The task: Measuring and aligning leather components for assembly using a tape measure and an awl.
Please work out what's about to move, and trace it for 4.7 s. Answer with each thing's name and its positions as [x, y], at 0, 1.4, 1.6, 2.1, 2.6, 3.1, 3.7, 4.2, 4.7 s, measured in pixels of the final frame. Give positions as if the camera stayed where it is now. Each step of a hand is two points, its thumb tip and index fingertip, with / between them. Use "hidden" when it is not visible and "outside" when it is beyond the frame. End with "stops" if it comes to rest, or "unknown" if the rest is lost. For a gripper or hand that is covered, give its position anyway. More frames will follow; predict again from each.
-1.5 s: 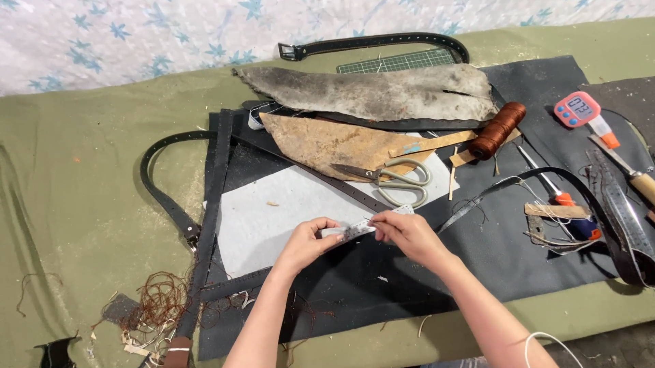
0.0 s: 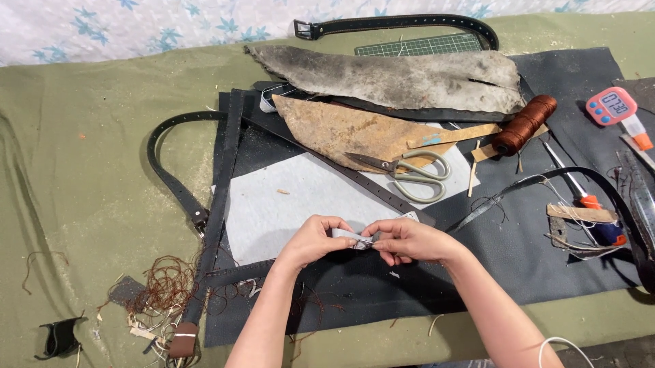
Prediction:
black leather strap with white stitched backing: [353, 238] [350, 231] [350, 230] [351, 233] [351, 234] [350, 231] [348, 228] [349, 223] [355, 222]
small wooden-handled awl: [387, 248] hidden hidden [388, 246] [388, 246] hidden hidden hidden [402, 272]
left hand: [355, 245]/[355, 236] [352, 235]/[352, 228] [352, 234]/[350, 227] [353, 238]/[353, 231] [353, 239]/[353, 231] [352, 236]/[352, 228] [352, 220]/[351, 227] [354, 216]/[354, 220] [352, 215]/[356, 216]
right hand: [374, 244]/[362, 241] [373, 236]/[362, 231] [372, 236]/[361, 230] [374, 242]/[361, 235] [373, 240]/[359, 234] [373, 239]/[361, 230] [365, 228]/[359, 220] [365, 223]/[361, 205] [372, 232]/[367, 196]

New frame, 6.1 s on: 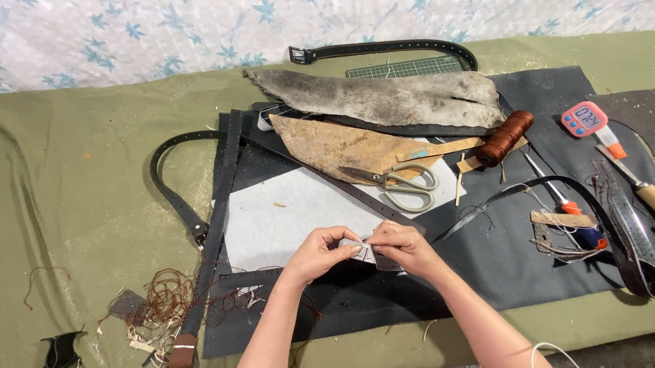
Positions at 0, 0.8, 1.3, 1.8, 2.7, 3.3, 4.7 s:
black leather strap with white stitched backing: [355, 248] [359, 248] [361, 243] [370, 242] [362, 249] [356, 253] [353, 255]
left hand: [360, 249]/[364, 243] [363, 248]/[364, 243] [363, 242]/[364, 239] [365, 248]/[361, 241] [360, 253]/[356, 233] [354, 249]/[352, 228] [352, 252]/[357, 228]
right hand: [373, 246]/[364, 243] [373, 247]/[365, 249] [372, 240]/[365, 249] [372, 241]/[364, 245] [371, 245]/[363, 242] [369, 248]/[360, 248] [377, 234]/[369, 228]

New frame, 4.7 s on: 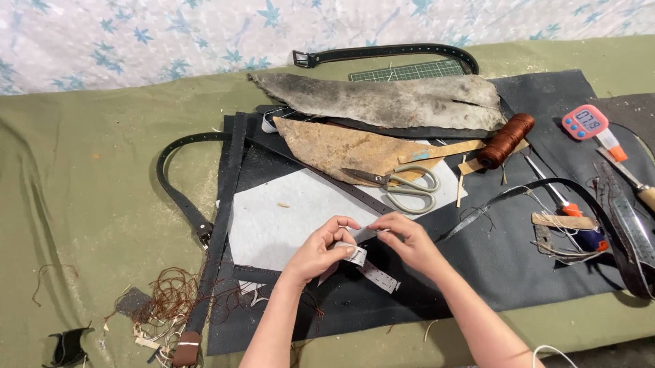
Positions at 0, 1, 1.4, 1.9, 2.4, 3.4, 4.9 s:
black leather strap with white stitched backing: [354, 255] [364, 258] [367, 259] [365, 262] [361, 259] [355, 241] [360, 242]
left hand: [353, 251]/[358, 228] [361, 257]/[368, 229] [362, 259]/[368, 241] [361, 260]/[370, 245] [357, 257]/[367, 248] [351, 242]/[350, 212] [351, 256]/[349, 245]
right hand: [378, 234]/[370, 228] [374, 236]/[374, 235] [381, 229]/[381, 228] [392, 228]/[382, 211] [539, 196]/[533, 175] outside [449, 205]/[463, 189]

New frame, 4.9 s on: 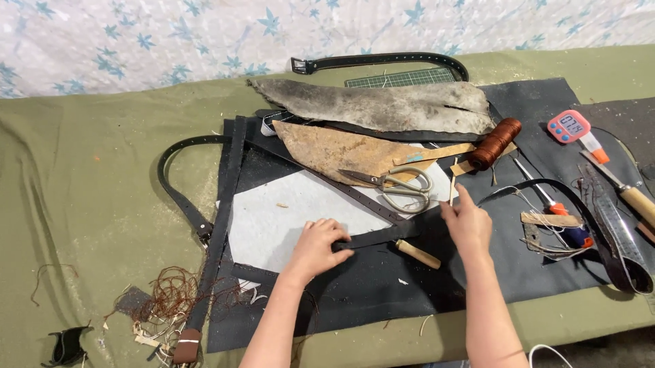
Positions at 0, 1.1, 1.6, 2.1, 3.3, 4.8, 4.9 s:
black leather strap with white stitched backing: [358, 241] [354, 232] [347, 229] [347, 230] [360, 230] [346, 226] [347, 225]
small wooden-handled awl: [413, 251] [413, 251] [407, 248] [382, 227] [392, 240] hidden [404, 208]
left hand: [350, 254]/[347, 243] [342, 239]/[344, 237] [337, 238]/[340, 236] [352, 233]/[347, 226] [363, 240]/[358, 210] [331, 235]/[337, 231] [331, 233]/[337, 231]
right hand: [443, 206]/[457, 190] [430, 204]/[431, 202] [411, 260]/[408, 248] [369, 236]/[372, 236] [394, 204]/[391, 205] [398, 209]/[403, 192] [382, 233]/[385, 206]

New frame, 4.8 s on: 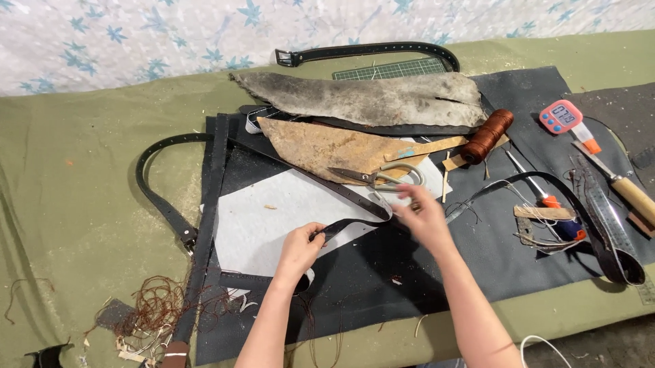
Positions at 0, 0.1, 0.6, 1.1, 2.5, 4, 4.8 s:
black leather strap with white stitched backing: [338, 226] [339, 225] [345, 238] [347, 239] [335, 236] stops
small wooden-handled awl: hidden [396, 218] hidden hidden [394, 270] [397, 271] [387, 266]
left hand: [323, 235]/[328, 231] [322, 234]/[329, 231] [332, 245]/[332, 245] [339, 244]/[339, 241] [340, 244]/[339, 234] stops
right hand: [391, 206]/[396, 189] [375, 232]/[378, 204] [409, 197]/[414, 200] [367, 230]/[358, 227] [359, 254]/[348, 246] stops

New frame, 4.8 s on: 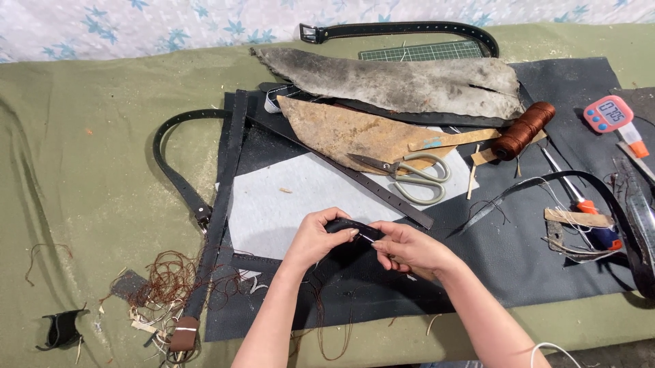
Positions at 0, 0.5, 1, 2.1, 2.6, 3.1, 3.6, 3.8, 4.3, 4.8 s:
black leather strap with white stitched backing: [352, 226] [366, 226] [370, 232] [374, 241] [372, 241] [365, 223] [354, 209] [358, 211] [365, 215] [366, 223]
small wooden-handled awl: [403, 261] hidden hidden hidden hidden [396, 271] [412, 272] [403, 266] hidden hidden
left hand: [355, 234]/[355, 225] [364, 232]/[365, 234] [372, 236]/[370, 240] [366, 246]/[373, 227] [358, 229]/[356, 227] [360, 219]/[363, 220] [347, 209]/[351, 216] [351, 212]/[359, 213] [358, 218]/[365, 218] [365, 224]/[364, 225]
right hand: [374, 247]/[360, 233] [373, 233]/[363, 223] [376, 233]/[368, 227] [385, 240]/[383, 206] [385, 237]/[383, 203] [376, 231]/[377, 197] [385, 241]/[375, 239] [382, 238]/[371, 233] [380, 234]/[369, 227] [375, 236]/[369, 239]

